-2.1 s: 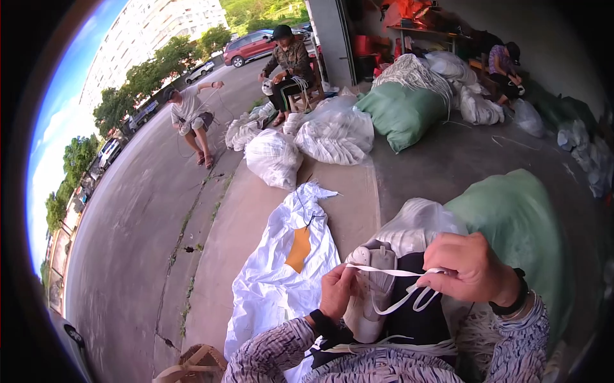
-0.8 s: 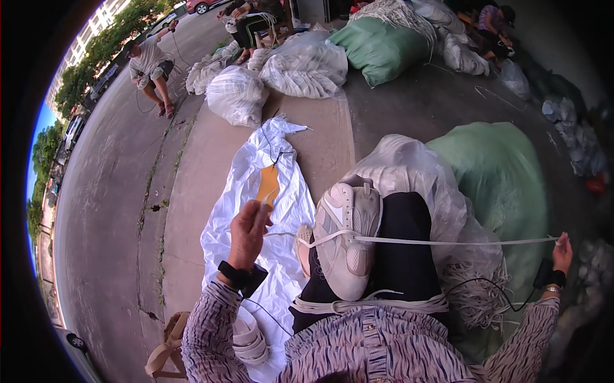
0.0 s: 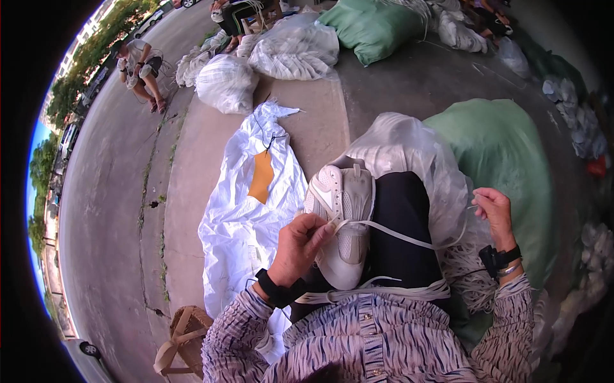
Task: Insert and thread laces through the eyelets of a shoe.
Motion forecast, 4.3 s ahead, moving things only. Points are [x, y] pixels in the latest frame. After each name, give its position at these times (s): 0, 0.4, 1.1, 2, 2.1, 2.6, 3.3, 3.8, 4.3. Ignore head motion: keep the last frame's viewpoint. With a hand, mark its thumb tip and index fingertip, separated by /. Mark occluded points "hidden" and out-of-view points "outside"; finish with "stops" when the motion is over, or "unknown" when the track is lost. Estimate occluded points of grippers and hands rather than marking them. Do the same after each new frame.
pale beige sneaker: [342, 226] [339, 224] [335, 221] [340, 233] [341, 232] [340, 238] [340, 235] [339, 240] [344, 237]
flat white shoelace: [365, 223] [354, 223] [348, 225] [357, 231] [356, 228] [359, 231] [367, 228] [366, 229] [361, 231]
left hand: [330, 229]/[328, 231] [327, 226]/[326, 232] [323, 221]/[322, 229] [333, 214]/[334, 206] [336, 211]/[344, 203] [346, 214]/[354, 208] [368, 209]/[364, 204] [366, 217]/[365, 211] [361, 184]/[365, 191]
right hand: [479, 198]/[477, 192] [378, 210]/[376, 209] [367, 219]/[372, 223] [373, 218]/[367, 216] [374, 217]/[368, 215] [367, 222]/[366, 217] [375, 221]/[377, 220] [376, 222]/[378, 220] [374, 230]/[375, 226]

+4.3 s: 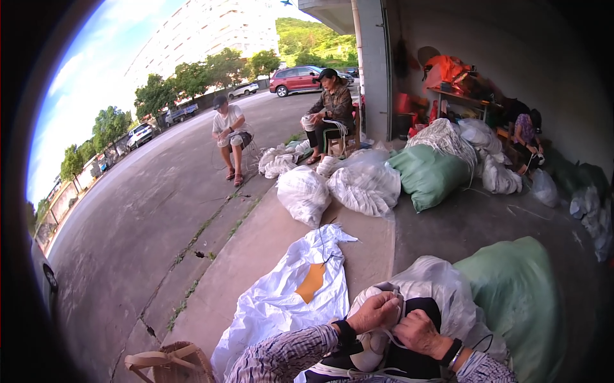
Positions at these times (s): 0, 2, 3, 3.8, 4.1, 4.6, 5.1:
pale beige sneaker: [374, 335] [378, 327] [374, 324] stops
flat white shoelace: [388, 333] [395, 323] [387, 322] [378, 318] [373, 321] [379, 321] [378, 321]
left hand: [397, 300]/[398, 306] [377, 318]/[381, 316] [357, 326]/[352, 320] [315, 275]/[316, 273] [306, 295]/[306, 292] [352, 302]/[355, 302] [361, 317]/[357, 323]
right hand: [397, 335]/[399, 332] [397, 360]/[397, 354] [442, 315]/[437, 315] [407, 314]/[407, 313] [418, 334]/[416, 337] [409, 317]/[411, 316] [400, 320]/[404, 321]

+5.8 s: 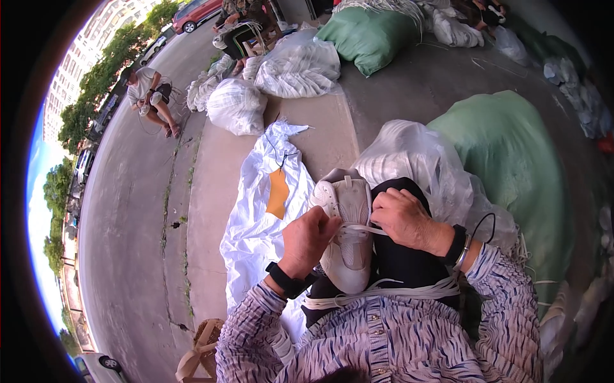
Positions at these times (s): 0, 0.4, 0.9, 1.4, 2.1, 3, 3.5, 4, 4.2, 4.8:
pale beige sneaker: [344, 232] [349, 242] [350, 244] [352, 240] [340, 251] [349, 232] [351, 238] [354, 237] [348, 233] [346, 237]
flat white shoelace: [353, 228] [356, 236] [352, 243] [358, 234] [379, 235] [366, 224] [375, 224] [372, 222] [361, 216] [356, 229]
left hand: [336, 219]/[328, 225] [345, 229]/[350, 211] [352, 227]/[351, 220] [353, 198]/[356, 201] [387, 226]/[398, 225] [344, 243]/[348, 232] [343, 230]/[346, 225] [345, 224]/[345, 211] [330, 231]/[326, 217] [308, 218]/[306, 221]
right hand: [384, 221]/[380, 221] [384, 223]/[376, 221] [377, 225]/[378, 223] [368, 193]/[363, 196] [393, 198]/[386, 212] [384, 210]/[383, 213] [385, 207]/[386, 211] [418, 202]/[420, 203] [448, 175]/[450, 182] [389, 260]/[394, 253]

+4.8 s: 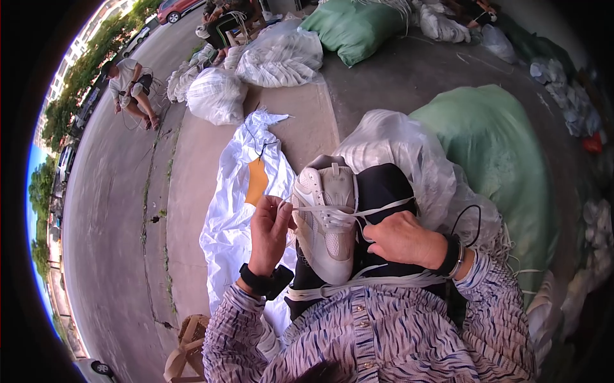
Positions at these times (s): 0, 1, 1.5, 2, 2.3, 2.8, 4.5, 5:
left hand: [286, 201]/[284, 205] [212, 205]/[217, 209] [304, 200]/[308, 204] [305, 208]/[312, 218] [304, 207]/[310, 217] [305, 207]/[310, 216] [334, 194]/[333, 189] [323, 194]/[324, 190]
right hand: [371, 244]/[376, 237] [403, 196]/[401, 199] [371, 182]/[362, 173] [366, 200]/[368, 202] [363, 201]/[365, 201] [359, 204]/[358, 205] [354, 206]/[352, 202] [380, 151]/[376, 157]

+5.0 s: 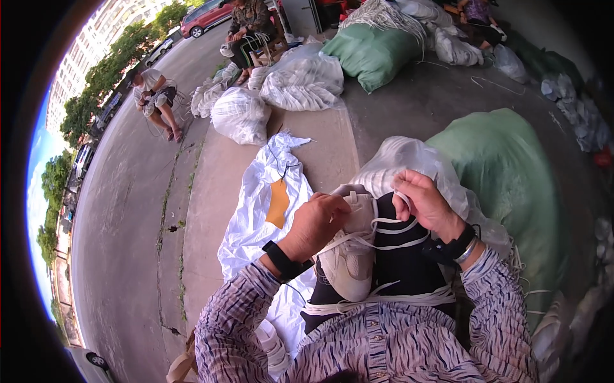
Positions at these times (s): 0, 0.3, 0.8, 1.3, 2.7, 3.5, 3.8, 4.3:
flat white shoelace: [361, 237] [359, 241] [362, 243] [362, 241] [377, 241] [379, 236] [353, 243] [359, 240]
left hand: [343, 219]/[345, 215] [341, 224]/[345, 221] [339, 227]/[346, 222] [337, 226]/[341, 221] [364, 229]/[367, 213] [366, 236]/[369, 230] [406, 309]/[407, 304] [342, 226]/[345, 217]
right hand: [396, 180]/[393, 185] [390, 206]/[380, 208] unknown

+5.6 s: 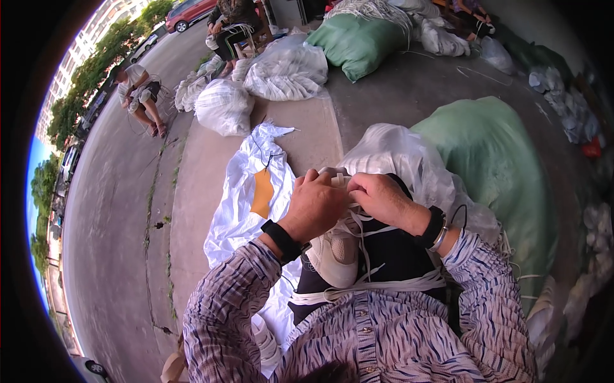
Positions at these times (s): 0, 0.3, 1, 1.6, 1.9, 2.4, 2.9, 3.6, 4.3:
flat white shoelace: [352, 223] [345, 217] [334, 208] [341, 212] stops
left hand: [338, 206]/[341, 199] [335, 210]/[331, 229] [144, 221]/[152, 214] [322, 221]/[328, 212] [318, 216]/[322, 207] [319, 228]/[325, 219] [330, 205]/[323, 199] [319, 223]/[312, 216] [320, 207]/[318, 205]
right hand: [353, 187]/[357, 191] [355, 221]/[370, 219] [521, 177]/[516, 179] [364, 229]/[361, 221] [364, 241]/[361, 231] [370, 220]/[366, 209] [363, 207]/[365, 201] [365, 223]/[370, 214] [364, 212]/[365, 204]

